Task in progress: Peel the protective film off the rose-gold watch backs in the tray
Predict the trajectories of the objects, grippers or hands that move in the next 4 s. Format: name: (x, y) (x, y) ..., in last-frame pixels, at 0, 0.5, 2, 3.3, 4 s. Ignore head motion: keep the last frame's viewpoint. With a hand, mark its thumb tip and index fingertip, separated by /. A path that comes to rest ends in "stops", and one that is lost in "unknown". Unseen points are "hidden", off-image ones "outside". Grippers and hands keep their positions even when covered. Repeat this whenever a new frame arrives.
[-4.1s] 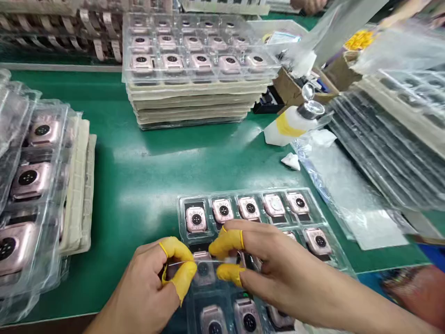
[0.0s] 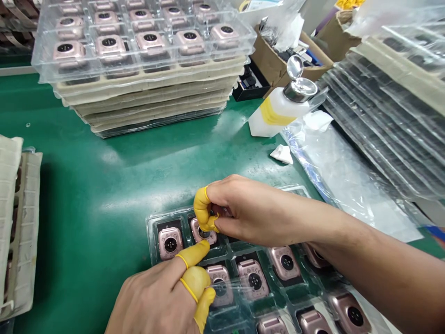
transparent film sheet: (233, 306) (233, 306) (234, 306) outside outside
left hand: (194, 281)/(203, 289) (196, 281)/(203, 288) (195, 284)/(199, 291) outside outside
right hand: (216, 220)/(211, 230) (214, 220)/(209, 231) (209, 223)/(212, 227) outside outside

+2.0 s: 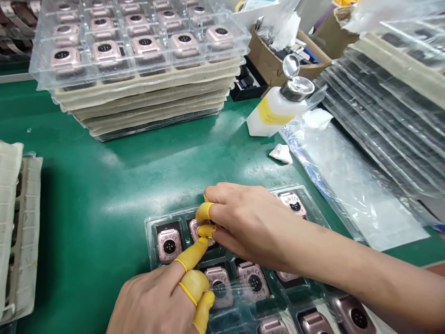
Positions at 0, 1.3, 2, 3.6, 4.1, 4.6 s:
transparent film sheet: (233, 308) outside outside hidden hidden (277, 287)
left hand: (194, 286)/(198, 294) outside outside unknown
right hand: (208, 225)/(211, 229) outside outside (254, 211)/(251, 219) (252, 212)/(247, 222) (251, 212)/(240, 221)

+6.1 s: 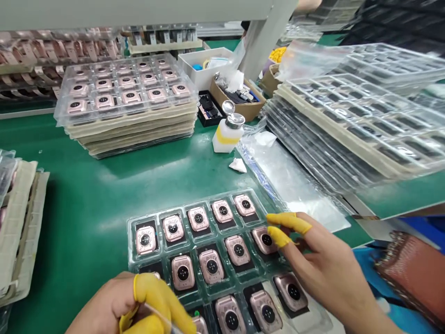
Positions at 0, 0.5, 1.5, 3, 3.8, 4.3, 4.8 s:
clear plastic tray of rose-gold watches: (212, 268) (162, 279) (164, 272) stops
transparent film sheet: (204, 297) outside (176, 302) (192, 281) (192, 264) (192, 260) (190, 256)
right hand: (272, 226)/(265, 218) (237, 255)/(230, 244) (194, 262)/(188, 255) (197, 214)/(192, 218) (199, 213)/(191, 219) (197, 212)/(190, 218) (192, 210)/(197, 213)

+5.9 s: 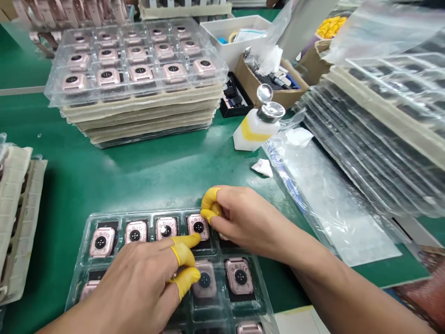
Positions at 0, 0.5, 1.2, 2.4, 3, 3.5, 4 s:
transparent film sheet: (202, 293) outside outside (253, 285) (255, 285) (249, 287) (243, 288)
left hand: (187, 267)/(187, 282) (196, 316)/(188, 330) (216, 289)/(214, 308) (216, 262)/(220, 277) (219, 258)/(221, 276) (218, 260)/(217, 279) (207, 266)/(208, 284)
right hand: (211, 211)/(210, 219) (252, 293)/(235, 275) (262, 295)/(253, 288) (244, 222)/(236, 227) (242, 221)/(236, 227) (245, 207)/(245, 212) (236, 217)/(241, 219)

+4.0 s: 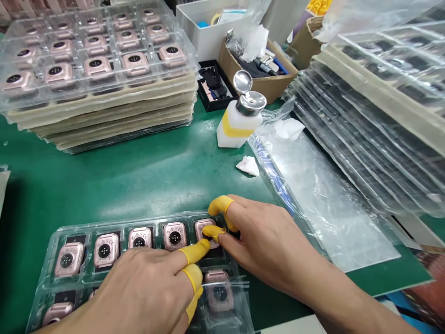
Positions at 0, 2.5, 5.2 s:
clear plastic tray of rose-gold watches: (142, 298) (146, 293) (169, 294)
transparent film sheet: (219, 306) outside hidden
left hand: (180, 283)/(182, 302) outside unknown
right hand: (215, 224)/(220, 226) outside (273, 330)/(249, 300)

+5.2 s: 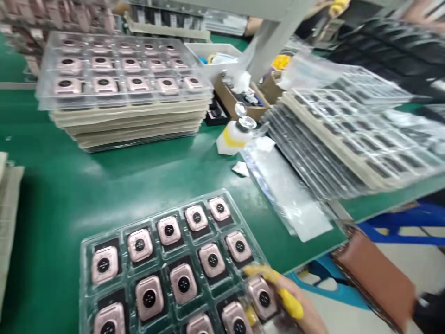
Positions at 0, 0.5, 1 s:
right hand: (272, 285)/(250, 272) (283, 293)/(250, 277) (271, 294)/(247, 271)

